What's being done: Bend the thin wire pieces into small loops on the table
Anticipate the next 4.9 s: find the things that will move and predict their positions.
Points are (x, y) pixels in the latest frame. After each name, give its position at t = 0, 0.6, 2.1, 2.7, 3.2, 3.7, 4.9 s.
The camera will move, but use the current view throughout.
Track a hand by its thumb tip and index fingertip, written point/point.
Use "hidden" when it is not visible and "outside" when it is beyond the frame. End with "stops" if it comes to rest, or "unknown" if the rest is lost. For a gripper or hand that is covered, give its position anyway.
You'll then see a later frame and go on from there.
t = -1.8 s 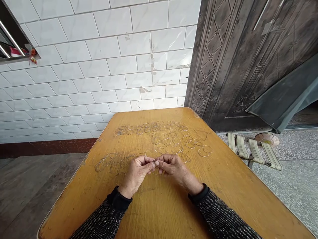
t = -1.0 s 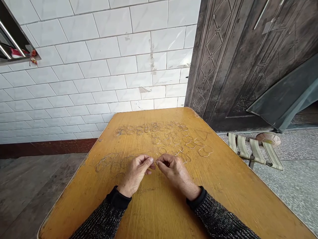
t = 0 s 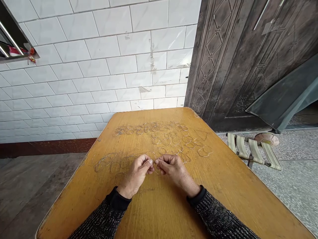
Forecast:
thin wire bent into loops: (154, 164) (155, 163) (161, 157) (158, 156) (155, 159) (151, 160) (151, 158)
short thin wire strand: hidden hidden hidden hidden hidden (133, 160) (144, 164)
left hand: (153, 160)/(152, 166) (157, 161)/(158, 160) (143, 152)/(145, 151) (136, 149)/(136, 148) (130, 147)/(132, 146) (131, 159)/(131, 159) (145, 158)/(146, 160)
right hand: (156, 160)/(159, 169) (158, 162)/(160, 169) (163, 155)/(163, 161) (161, 157)/(159, 159) (161, 157)/(159, 160) (155, 162)/(154, 167) (152, 160)/(150, 162)

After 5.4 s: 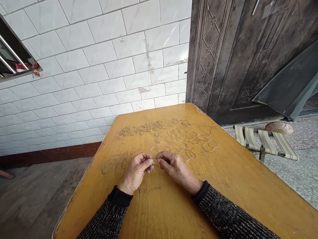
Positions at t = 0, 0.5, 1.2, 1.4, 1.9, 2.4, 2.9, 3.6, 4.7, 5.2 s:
thin wire bent into loops: (156, 160) (157, 160) (157, 156) (156, 157) (157, 154) (158, 153) (158, 152) (158, 157) (157, 160) (155, 161)
short thin wire strand: (153, 166) (155, 166) (147, 148) (148, 150) (154, 152) (154, 149) (155, 151) (158, 155) (164, 173) hidden
left hand: (154, 160)/(151, 160) (153, 162)/(152, 161) (146, 155)/(144, 156) (147, 155)/(145, 156) (155, 160)/(157, 161) (149, 155)/(149, 153) (150, 157)/(151, 155) (153, 158)/(154, 153) (152, 157)/(152, 162) (152, 158)/(151, 163)
right hand: (158, 160)/(156, 164) (162, 156)/(161, 162) (163, 149)/(166, 158) (162, 152)/(163, 158) (164, 152)/(161, 155) (167, 149)/(166, 148) (166, 150)/(166, 150) (161, 156)/(158, 157) (159, 162)/(157, 151) (160, 163)/(156, 165)

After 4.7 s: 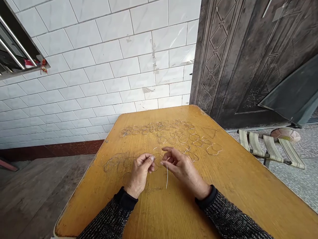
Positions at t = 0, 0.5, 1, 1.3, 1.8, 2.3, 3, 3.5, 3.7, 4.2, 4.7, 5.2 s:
thin wire bent into loops: (160, 161) (158, 162) (164, 160) (164, 160) (161, 173) (161, 174) (162, 157) (160, 160) stops
left hand: (155, 157)/(155, 162) (155, 158)/(154, 163) (159, 163)/(159, 168) (159, 165)/(158, 170) (158, 179)/(158, 183) (159, 184)/(157, 187) (147, 153)/(149, 152) (156, 158)/(153, 159) (156, 158)/(153, 157) (157, 161)/(153, 162) stops
right hand: (162, 163)/(160, 152) (164, 164)/(159, 165) (174, 149)/(172, 149) (171, 151)/(166, 147) (172, 170)/(162, 175) (169, 172)/(167, 176) (173, 157)/(168, 154) (168, 162)/(163, 160) (166, 162)/(162, 162) (167, 164)/(160, 163) (167, 164)/(164, 166) (164, 162)/(159, 160)

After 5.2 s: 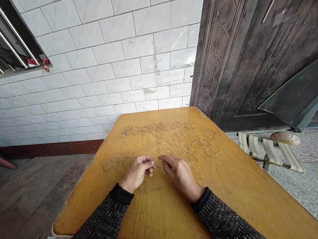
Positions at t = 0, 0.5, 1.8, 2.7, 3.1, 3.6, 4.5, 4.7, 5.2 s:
left hand: (156, 163)/(153, 164) (152, 159)/(150, 161) (156, 164)/(158, 165) (154, 164)/(159, 164) (155, 165)/(158, 169) (156, 166)/(158, 169) (156, 164)/(161, 161) (151, 158)/(152, 152) (159, 162)/(156, 161)
right hand: (163, 162)/(158, 161) (160, 162)/(162, 164) (160, 161)/(165, 166) (160, 162)/(167, 171) (161, 161)/(167, 169) (162, 156)/(165, 164) (164, 154)/(166, 160) (165, 153)/(166, 160) (165, 152)/(164, 159)

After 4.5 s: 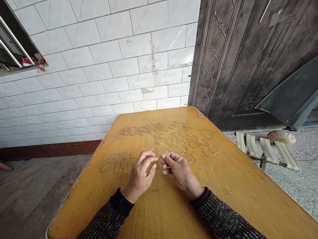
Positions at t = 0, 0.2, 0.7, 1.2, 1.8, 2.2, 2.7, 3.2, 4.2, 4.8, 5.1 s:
left hand: (153, 165)/(159, 162) (149, 159)/(149, 153) (156, 163)/(154, 161) (153, 161)/(150, 157) (154, 161)/(151, 158) (149, 159)/(146, 151) (143, 158)/(142, 149) (139, 157)/(139, 146) (120, 160)/(122, 157) (128, 179)/(136, 175) (131, 176)/(135, 178)
right hand: (162, 154)/(163, 161) (162, 153)/(164, 161) (163, 153)/(161, 160) (160, 156)/(163, 163) (159, 156)/(164, 164) (167, 150)/(168, 157) (166, 150)/(169, 159) (164, 153)/(166, 160) (161, 156)/(167, 165) (159, 160)/(165, 168) (159, 159)/(165, 169)

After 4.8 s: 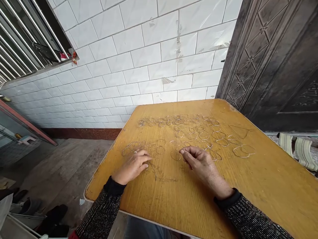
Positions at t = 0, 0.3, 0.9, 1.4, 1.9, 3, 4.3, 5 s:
thin wire bent into loops: (177, 154) (176, 154) (178, 154) (179, 151) (178, 151) (182, 148) (180, 151) (177, 152)
short curved wire strand: (154, 171) (153, 166) (175, 148) (176, 144) (176, 141) (179, 137) (196, 166) (183, 163)
left hand: (147, 164)/(154, 162) (150, 162)/(153, 165) (172, 148)/(175, 151) (174, 147)/(175, 151) (170, 144)/(171, 146) (169, 142)/(171, 144) (178, 151)/(182, 149) (175, 148)/(175, 152)
right hand: (180, 151)/(185, 160) (180, 150)/(185, 161) (179, 156)/(180, 158) (183, 148)/(185, 153) (188, 144)/(185, 149) (192, 141)/(191, 148) (183, 149)/(184, 155) (178, 152)/(177, 149)

